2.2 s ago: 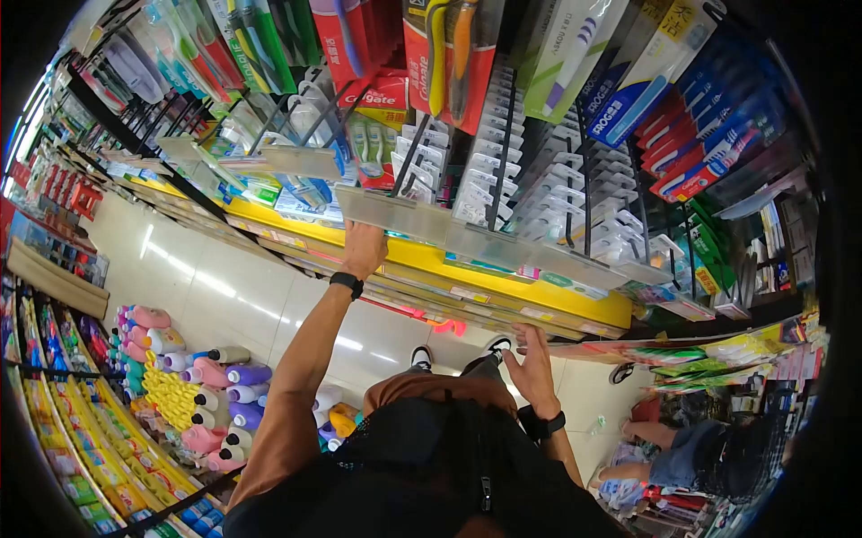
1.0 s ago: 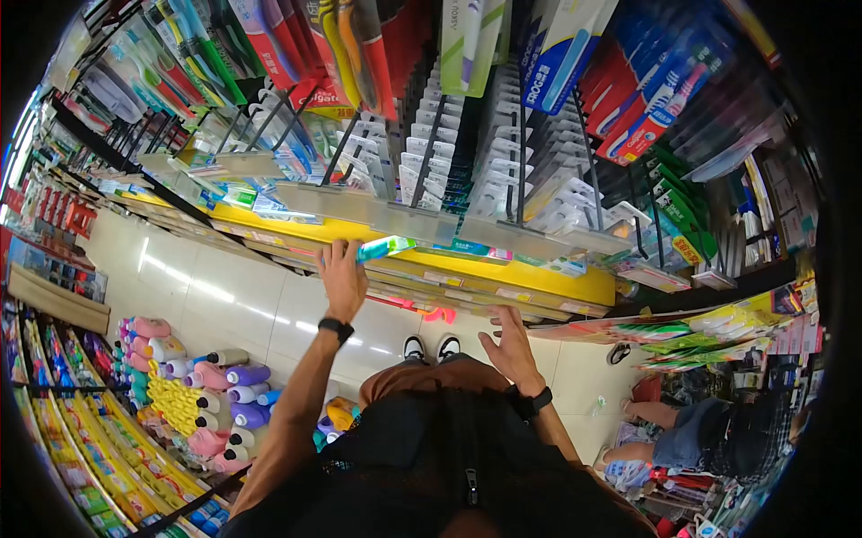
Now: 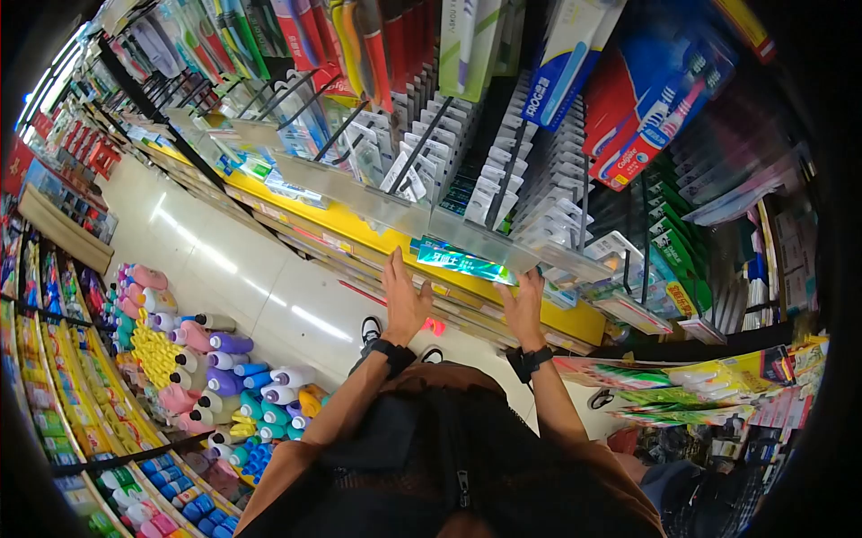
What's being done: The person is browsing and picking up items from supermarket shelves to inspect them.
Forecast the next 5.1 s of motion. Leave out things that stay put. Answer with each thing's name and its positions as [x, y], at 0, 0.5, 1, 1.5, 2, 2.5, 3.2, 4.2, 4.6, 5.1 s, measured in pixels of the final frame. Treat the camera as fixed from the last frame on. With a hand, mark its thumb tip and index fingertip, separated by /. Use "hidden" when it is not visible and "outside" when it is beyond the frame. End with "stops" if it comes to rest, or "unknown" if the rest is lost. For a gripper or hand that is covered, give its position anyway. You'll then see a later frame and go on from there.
teal toothpaste box with green end: [461, 265] [458, 254] hidden hidden hidden hidden hidden [419, 292] [426, 290] [451, 268]
teal toothpaste box with pink end: [458, 250] [454, 259] [451, 267] [404, 278] [338, 263] [351, 202] [347, 193] stops
left hand: [426, 281]/[406, 243] [430, 252]/[417, 230] [420, 265]/[411, 242] [369, 264]/[377, 244] [316, 257]/[321, 235] [347, 212]/[351, 190] [353, 223]/[358, 199] [374, 273]/[386, 245] [376, 274]/[388, 251] [416, 262]/[422, 243]
right hand: [497, 284]/[505, 261] [486, 264]/[495, 248] [478, 289]/[502, 266] [442, 302]/[454, 287] [371, 282]/[381, 264] [381, 295]/[404, 273] [478, 266]/[493, 254] [424, 305]/[435, 289] [441, 303]/[454, 284] [452, 291]/[474, 271]

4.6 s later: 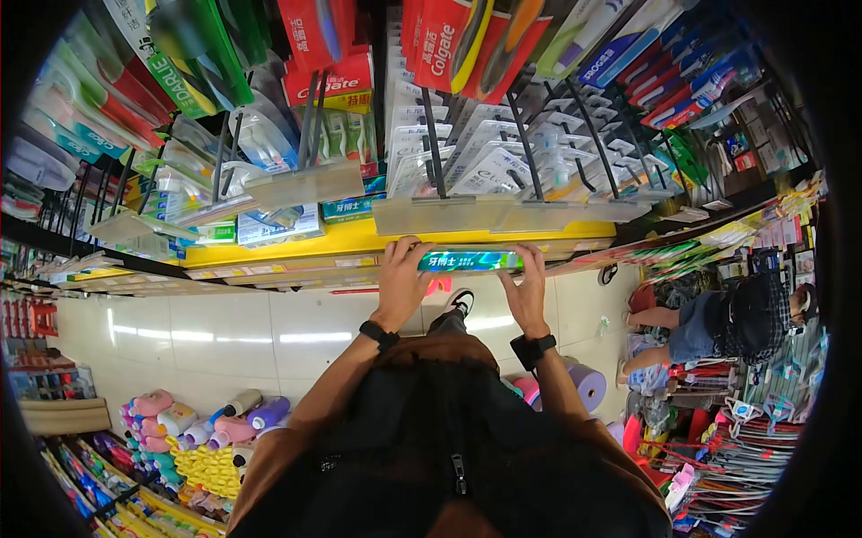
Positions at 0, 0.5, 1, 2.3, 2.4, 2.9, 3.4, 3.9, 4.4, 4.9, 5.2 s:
teal toothpaste box with green end: [469, 261] [467, 229] [478, 218] [478, 218] [478, 218] [478, 218] [478, 218] [478, 218] [478, 218] [478, 218] hidden
white and pale blue toothpaste box: [280, 231] [280, 231] [280, 231] [280, 231] [280, 231] [280, 231] [276, 240] [262, 284] [287, 296] [342, 247] [359, 222]
left hand: [427, 272]/[430, 244] [444, 240]/[442, 219] [424, 267]/[419, 237] outside/[624, 512] outside [269, 373]/[290, 354] [259, 291]/[251, 272] [258, 291]/[241, 257] [281, 303]/[277, 275] [332, 264]/[321, 242] [351, 240]/[343, 211]
right hand: [502, 267]/[509, 245] [494, 250]/[507, 223] [472, 255]/[485, 219] [418, 322]/[394, 305] [407, 324]/[386, 304] [313, 246]/[310, 215] [311, 248]/[306, 220] [302, 293]/[300, 267] [345, 302]/[334, 278] [405, 294]/[421, 261] [464, 277]/[478, 247]

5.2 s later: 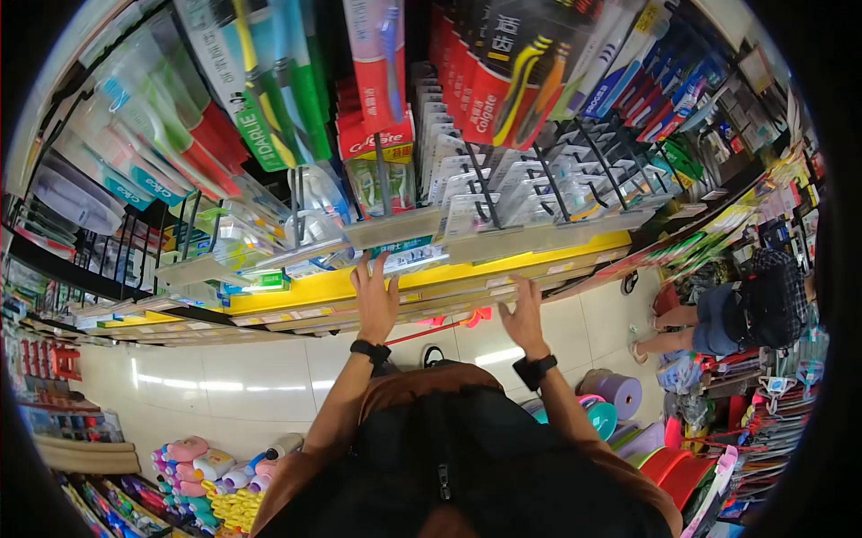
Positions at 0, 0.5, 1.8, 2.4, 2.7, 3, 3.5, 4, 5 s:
teal toothpaste box with green end: hidden hidden [466, 317] [333, 300] [336, 280] [327, 278] stops
white and pale blue toothpaste box: [408, 260] [409, 261] [409, 261] [409, 261] [409, 261] [409, 261] [415, 270] [459, 284] [527, 321]
left hand: [397, 278]/[388, 252] [407, 302]/[388, 274] [440, 328]/[438, 302] [316, 320]/[310, 299] [313, 301]/[313, 278] [352, 290]/[344, 268] [408, 283]/[401, 263] [420, 311]/[407, 291] [473, 329]/[476, 305]
right hand: [501, 301]/[512, 272] [530, 255]/[535, 236] [490, 324]/[493, 303] [441, 328]/[438, 292] [457, 333]/[455, 303] [467, 331]/[468, 303] [480, 335]/[485, 309] [472, 331]/[482, 299] [519, 326]/[525, 305]

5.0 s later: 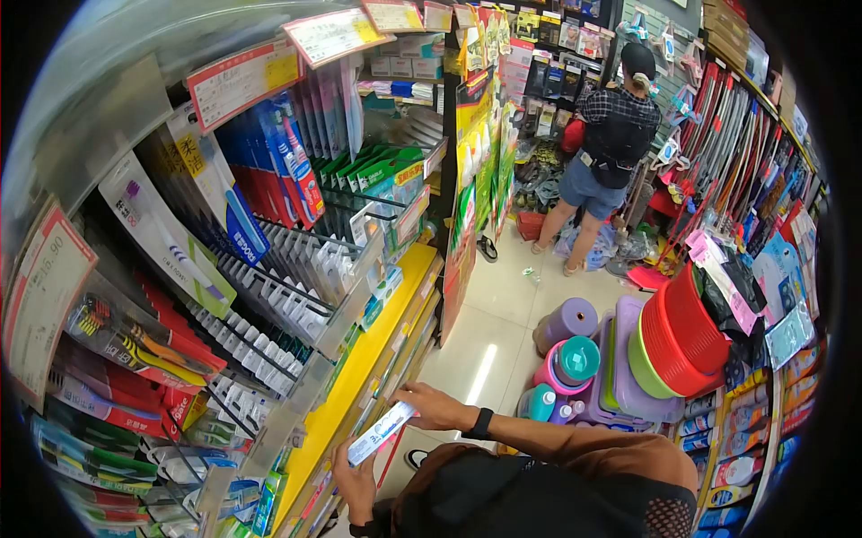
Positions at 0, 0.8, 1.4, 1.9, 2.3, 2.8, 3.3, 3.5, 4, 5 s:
teal toothpaste box with green end: [268, 503] [268, 503] [268, 503] [268, 503] [269, 502] [273, 508] [361, 475] [379, 425] [411, 342] [373, 325]
white and pale blue toothpaste box: [381, 432] [367, 367] hidden hidden hidden hidden hidden hidden hidden [350, 447]
left hand: [375, 454]/[357, 439] [351, 467]/[328, 458] [338, 499]/[316, 496] [282, 526]/[255, 524] [274, 524]/[251, 520] [275, 528]/[256, 526] [358, 492]/[336, 490] [370, 447]/[346, 441] [360, 394]/[336, 384] [361, 470]/[340, 471]
right hand: [405, 417]/[391, 402] [388, 356]/[375, 338] [372, 360]/[362, 338] [385, 465]/[369, 458] [399, 477]/[383, 469] [401, 490]/[385, 481] [387, 454]/[360, 439] [403, 416]/[385, 406] [436, 335]/[420, 321] [367, 355]/[350, 336]

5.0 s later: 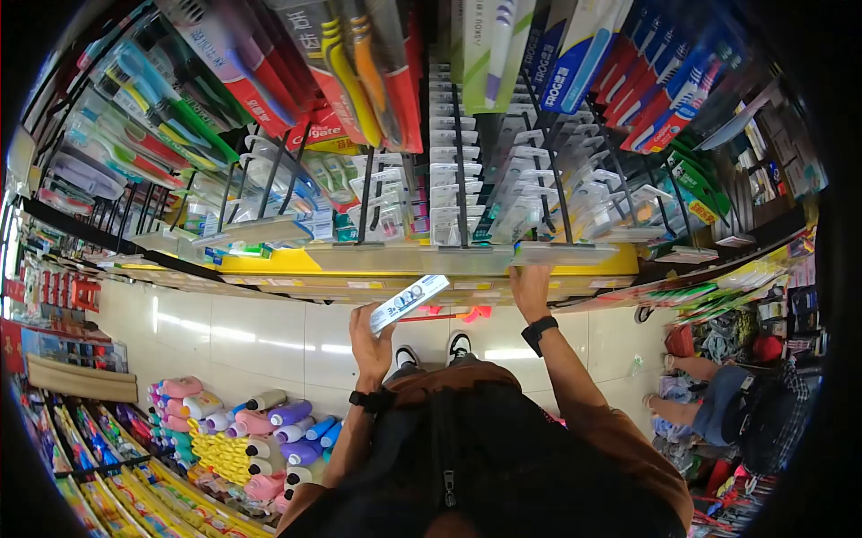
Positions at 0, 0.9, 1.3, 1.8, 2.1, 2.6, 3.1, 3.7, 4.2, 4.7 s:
teal toothpaste box with green end: [541, 254] hidden hidden [470, 261] [470, 261] [470, 261] [470, 261] hidden hidden hidden
white and pale blue toothpaste box: [408, 301] [423, 324] [423, 324] [317, 269] [308, 251] [300, 252] stops
left hand: [389, 323]/[378, 306] [405, 332]/[399, 307] [402, 334]/[398, 308] [309, 282]/[300, 263] [289, 262]/[284, 242] [315, 271]/[291, 246] [344, 420]/[340, 419] [311, 434]/[314, 436] [225, 396]/[228, 395] [250, 450]/[246, 448]
right hand: [508, 264]/[518, 238] [444, 324]/[445, 303] [440, 328]/[442, 306] [445, 317]/[447, 292] [439, 324]/[439, 300] [417, 338]/[416, 317] [338, 346]/[334, 328] [261, 281]/[253, 262] [227, 321]/[222, 315] [197, 320]/[194, 312]

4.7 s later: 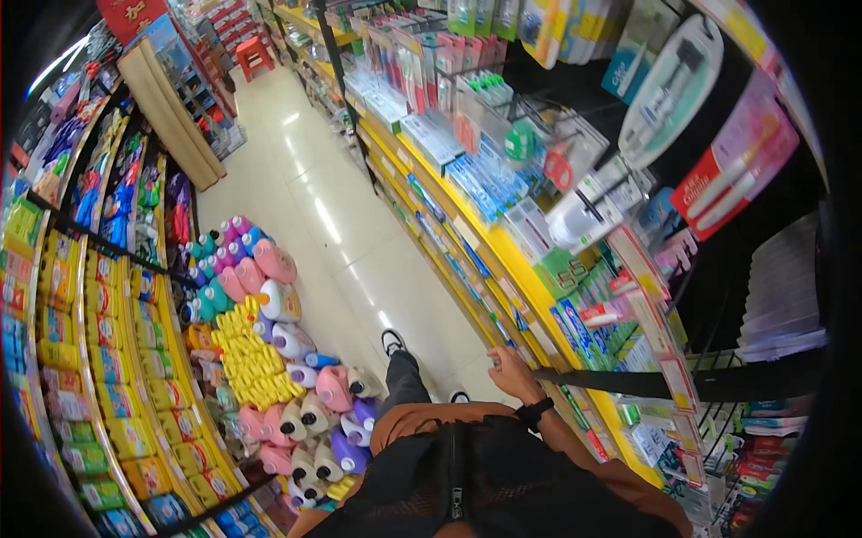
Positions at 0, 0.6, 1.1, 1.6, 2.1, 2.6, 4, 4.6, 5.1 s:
shiny blue toothpaste box: [471, 196] [471, 196] [471, 196] [466, 193] [464, 193] [411, 169] [417, 120] hidden hidden
left hand: [360, 474]/[353, 464] [322, 318]/[326, 319] [324, 354]/[322, 353] [318, 252]/[320, 257] [416, 192]/[425, 184] [403, 168]/[417, 155] [412, 126]/[416, 102] [403, 133]/[407, 114] [369, 115]/[385, 101]
right hand: [490, 366]/[490, 350] [444, 285]/[447, 265] [471, 222]/[478, 199] [478, 219]/[488, 195] [470, 217]/[482, 199] [411, 188]/[429, 169] [406, 188]/[428, 172] [400, 187]/[419, 170] [395, 186]/[413, 171]

